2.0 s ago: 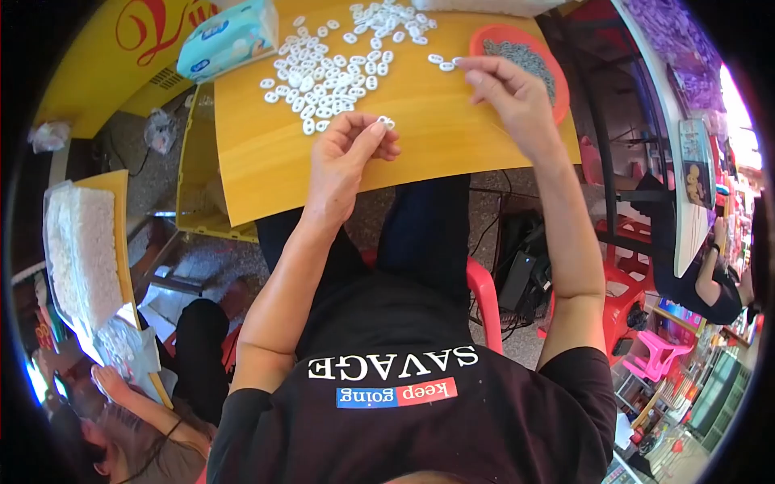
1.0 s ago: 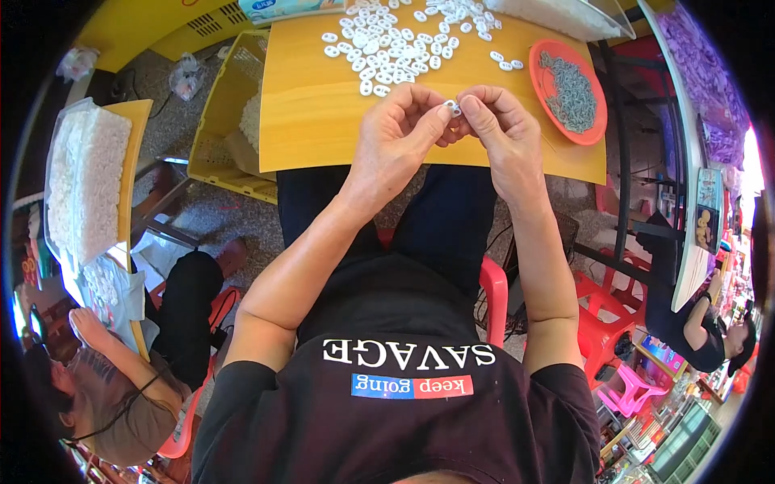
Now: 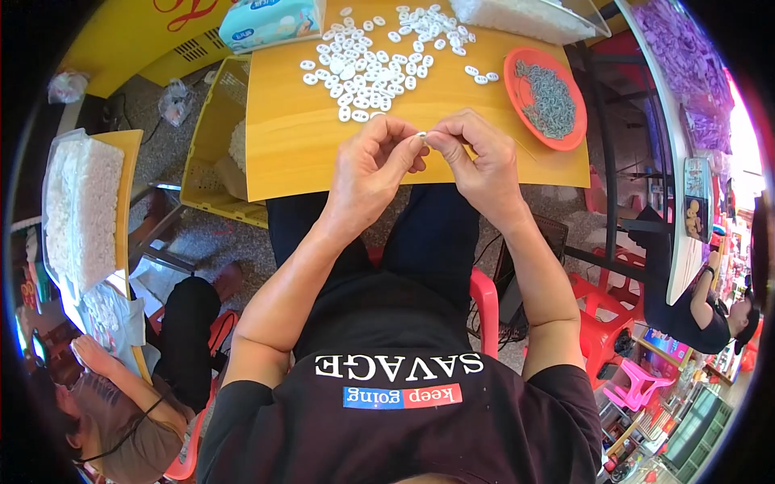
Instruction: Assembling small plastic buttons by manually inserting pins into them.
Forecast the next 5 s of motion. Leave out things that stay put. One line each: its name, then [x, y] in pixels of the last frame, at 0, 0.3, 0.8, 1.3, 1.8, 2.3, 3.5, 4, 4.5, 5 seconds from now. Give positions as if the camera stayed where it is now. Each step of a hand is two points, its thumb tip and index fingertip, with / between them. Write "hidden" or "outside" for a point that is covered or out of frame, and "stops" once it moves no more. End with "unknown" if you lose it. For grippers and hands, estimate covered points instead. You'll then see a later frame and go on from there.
white oval button base: [421, 136] [414, 126] [407, 128] [407, 124] [408, 120] [409, 119] [412, 121] [396, 126] [355, 127] [210, 135]
white oval button cap: [471, 70] [471, 70] [466, 66] [455, 77] [422, 106] [422, 108] [415, 118] [399, 122] [356, 124] [210, 135]
left hand: [419, 139]/[418, 142] [414, 131]/[414, 129] [403, 127]/[404, 130] unknown
right hand: [433, 137]/[439, 134] [423, 129]/[424, 130] [473, 69]/[476, 63] [460, 82]/[457, 69] [433, 108]/[430, 104] [435, 111]/[435, 107] [419, 132]/[421, 116] [418, 129]/[417, 89] [377, 131]/[379, 85] [488, 63]/[489, 58]

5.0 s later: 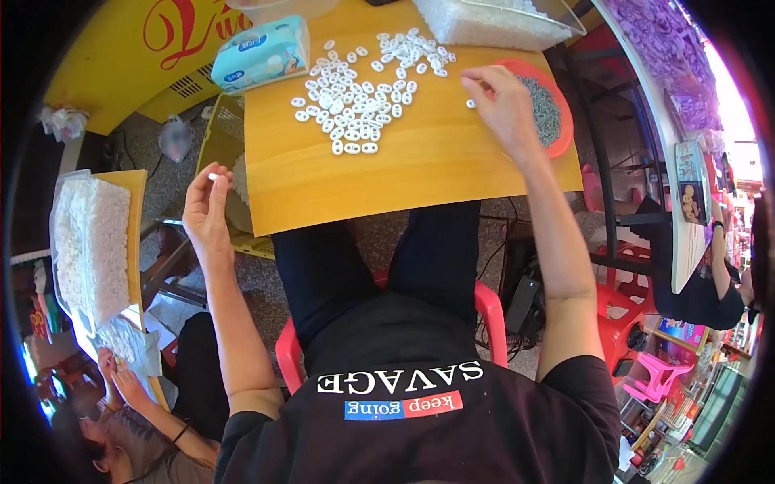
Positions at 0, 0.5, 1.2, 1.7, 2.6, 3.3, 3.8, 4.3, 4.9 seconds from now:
white oval button base: hidden hidden hidden hidden [443, 73] [421, 124] [415, 144] stops
left hand: [219, 180]/[216, 164] [246, 181]/[233, 160] [404, 162]/[409, 145] [406, 163]/[412, 148] [408, 165]/[414, 152] [420, 145]/[417, 125] [405, 150]/[406, 143] stops
right hand: [468, 82]/[468, 77] [446, 78]/[450, 75] [449, 67]/[451, 62] [452, 65]/[452, 61] [451, 74]/[453, 70] [434, 126]/[425, 128] [425, 149]/[421, 138] [420, 148]/[421, 147] [422, 149]/[426, 145]

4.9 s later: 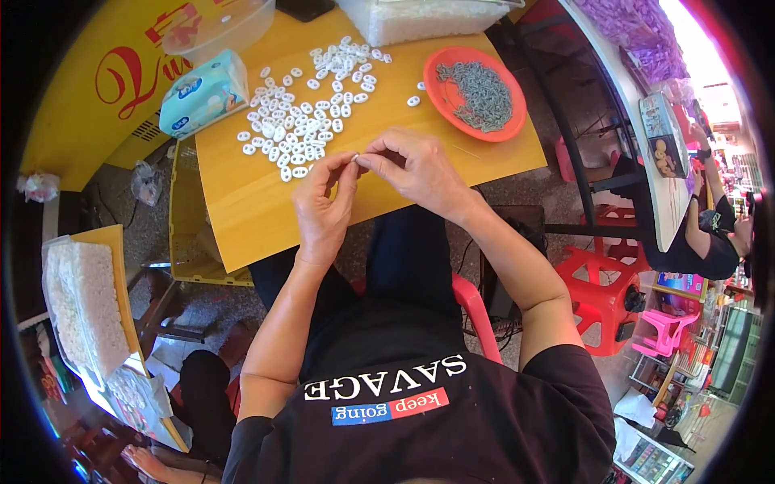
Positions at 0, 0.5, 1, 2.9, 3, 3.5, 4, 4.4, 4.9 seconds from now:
right hand: [366, 160]/[371, 154] [427, 84]/[427, 77] [411, 92]/[411, 86] [472, 77]/[465, 70] [473, 77]/[465, 70] [474, 72]/[473, 68] [458, 95]/[459, 89] [451, 98]/[448, 94] [458, 85]/[452, 76]

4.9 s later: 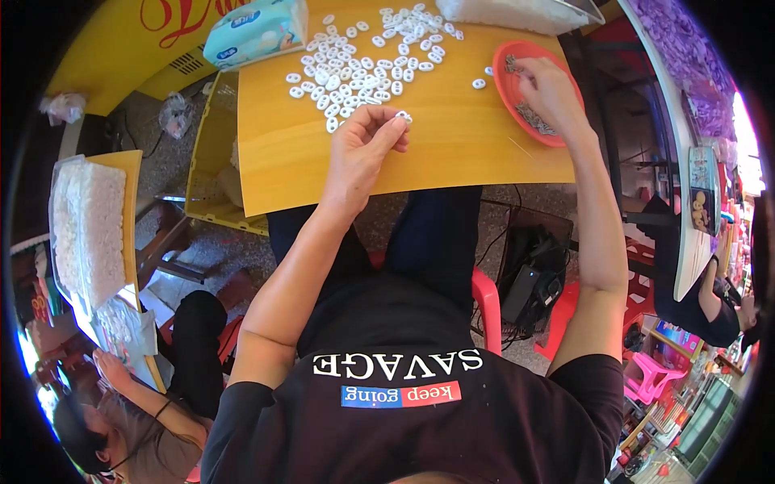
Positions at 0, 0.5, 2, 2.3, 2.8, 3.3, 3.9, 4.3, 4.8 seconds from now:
white oval button base: [403, 117] [424, 126] [412, 138] [407, 136] [401, 133] [396, 128] [389, 125] [399, 131] [406, 133]
white oval button cap: [478, 83] [478, 83] [478, 83] [478, 83] [476, 81] [423, 92] [411, 117] [417, 117] [421, 120]
small metal pin: hidden [437, 121] [417, 139] [414, 135] [410, 129] [403, 124] [398, 119] [408, 126] hidden
left hand: [401, 119]/[401, 117] [424, 132]/[423, 129] [412, 142]/[410, 144] unknown
right hand: [522, 78]/[517, 68] [451, 116]/[442, 111] [430, 139]/[438, 134] [425, 140]/[429, 139] [481, 78]/[480, 74] [429, 93]/[426, 85] [424, 121]/[422, 106] [426, 123]/[421, 102] [434, 124]/[430, 111]

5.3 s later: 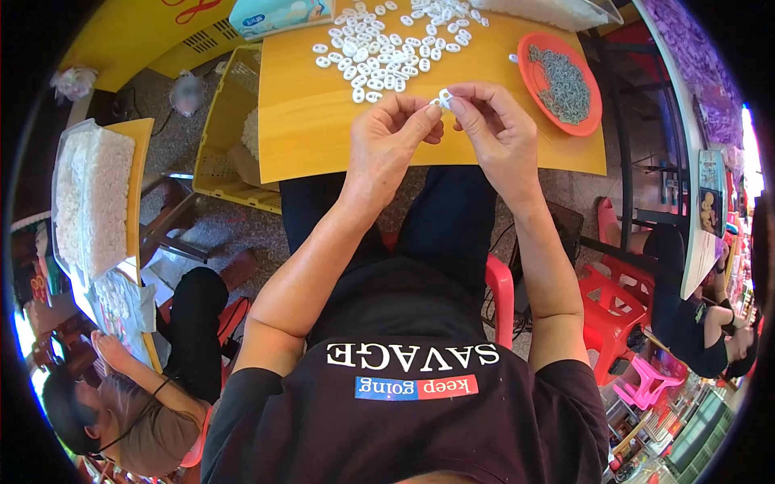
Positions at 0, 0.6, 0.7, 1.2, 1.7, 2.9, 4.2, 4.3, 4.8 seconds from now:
white oval button base: [437, 104] [436, 106] [431, 106] [429, 106] [411, 117] hidden hidden hidden hidden
white oval button cap: [446, 98] [439, 100] [435, 101] [436, 102] [417, 112] hidden hidden hidden hidden
left hand: [436, 108]/[434, 111] [430, 110]/[431, 115] [428, 108]/[429, 113] [412, 107]/[422, 98] [409, 126]/[433, 110] [331, 106]/[332, 86] [414, 110]/[420, 97] unknown
right hand: [456, 105]/[454, 90] [449, 109]/[448, 100] [444, 110]/[444, 102] [449, 105]/[442, 83] [432, 121]/[440, 67] [512, 54]/[512, 46] [471, 40]/[464, 28] [465, 56]/[456, 41] [443, 55]/[428, 33]

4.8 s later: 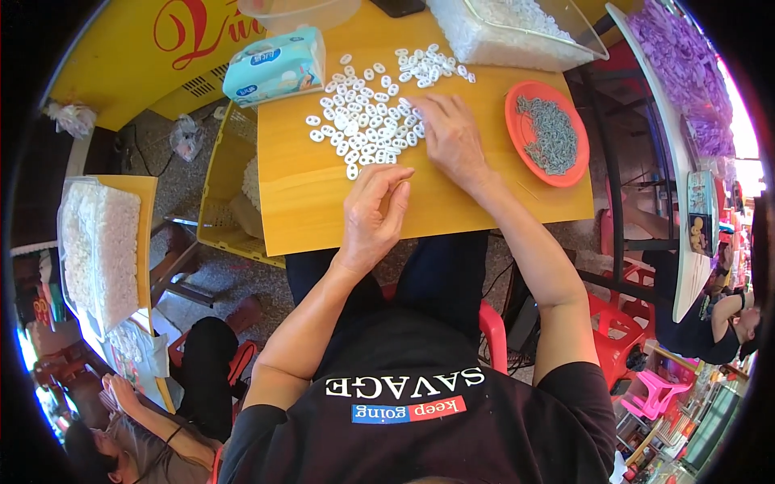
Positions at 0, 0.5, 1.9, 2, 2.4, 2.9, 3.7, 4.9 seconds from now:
pile of white oval buttons: [366, 122] [366, 122] [376, 143] [374, 141] [376, 144] [375, 148] [374, 154] [372, 156]
left hand: [404, 185]/[408, 173] [404, 186]/[408, 173] [400, 171]/[366, 104] [399, 167]/[362, 103] [394, 153]/[363, 99] [380, 127]/[363, 94] [336, 99]/[329, 80] [386, 205]/[426, 214]
right hand: [431, 118]/[416, 97] [444, 108]/[427, 89] [383, 111]/[389, 89] [385, 108]/[391, 90] [372, 119]/[375, 98] [378, 109]/[375, 99] [372, 109]/[368, 104] [345, 198]/[342, 161]

